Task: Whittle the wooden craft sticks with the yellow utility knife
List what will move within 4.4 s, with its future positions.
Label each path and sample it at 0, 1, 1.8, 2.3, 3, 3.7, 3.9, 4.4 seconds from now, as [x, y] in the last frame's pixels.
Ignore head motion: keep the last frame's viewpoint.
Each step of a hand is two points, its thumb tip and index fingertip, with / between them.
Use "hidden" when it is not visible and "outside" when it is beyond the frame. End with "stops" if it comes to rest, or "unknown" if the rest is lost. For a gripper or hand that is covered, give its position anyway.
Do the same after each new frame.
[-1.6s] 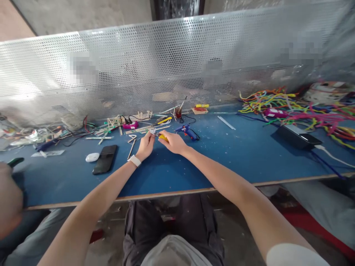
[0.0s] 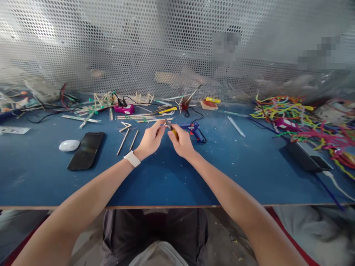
left hand: [164, 127]/[169, 126] [168, 128]/[167, 132] [167, 130]/[160, 137] [167, 129]/[162, 138] [167, 129]/[161, 139] [167, 128]/[162, 136] [168, 129]/[166, 133] [167, 128]/[160, 137]
right hand: [167, 132]/[165, 128] [163, 134]/[162, 131] [162, 135]/[162, 133] [163, 135]/[164, 134] [163, 135]/[163, 135] [161, 134]/[163, 134] [161, 134]/[161, 132] [161, 134]/[166, 137]

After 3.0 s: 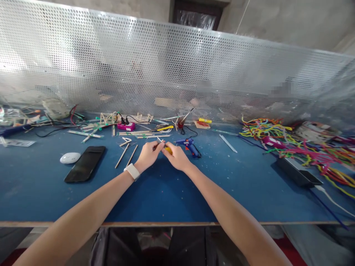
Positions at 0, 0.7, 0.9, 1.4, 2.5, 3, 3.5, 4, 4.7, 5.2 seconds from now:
left hand: [165, 143]/[158, 152] [164, 142]/[160, 150] [166, 142]/[164, 147] [164, 141]/[158, 151] [165, 143]/[157, 152] [165, 143]/[157, 152] [165, 141]/[156, 151] [166, 141]/[156, 151] [165, 141]/[163, 147] [166, 141]/[163, 147]

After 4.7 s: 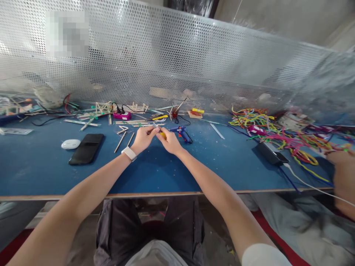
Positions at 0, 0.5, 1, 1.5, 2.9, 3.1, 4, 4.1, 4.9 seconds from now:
yellow utility knife: [163, 134] [162, 134] [162, 134] [162, 132] [164, 127] [164, 127] [165, 125] [165, 126] [164, 130]
left hand: [160, 128]/[158, 134] [161, 128]/[158, 135] [160, 127]/[153, 137] [160, 125]/[154, 135] [152, 123]/[155, 129] [152, 123]/[155, 129] [154, 124]/[156, 130] [155, 124]/[157, 130] [159, 127]/[156, 133]
right hand: [155, 133]/[156, 134] [155, 133]/[155, 132] [155, 133]/[157, 134] [156, 131]/[156, 131] [158, 129]/[159, 129] [162, 127]/[161, 129] [161, 127]/[163, 126] [161, 128]/[160, 127] [158, 129]/[157, 129]

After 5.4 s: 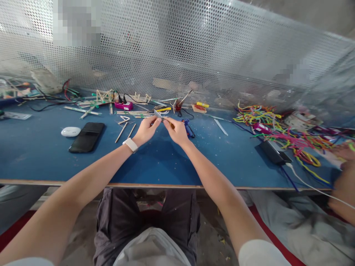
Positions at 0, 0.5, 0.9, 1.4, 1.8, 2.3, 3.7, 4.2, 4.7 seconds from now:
right hand: [163, 120]/[159, 119] [162, 119]/[160, 119] [162, 118]/[159, 120] [165, 117]/[161, 118] [162, 120]/[159, 121] [162, 120]/[158, 122] [165, 119]/[163, 129] unknown

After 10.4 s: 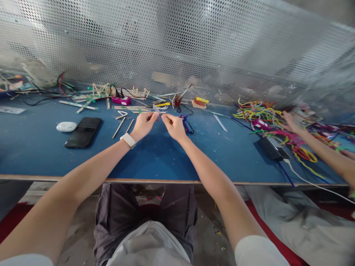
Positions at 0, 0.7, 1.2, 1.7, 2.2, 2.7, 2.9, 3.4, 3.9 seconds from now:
right hand: [160, 115]/[157, 120] [166, 111]/[162, 117] [161, 114]/[158, 121] stops

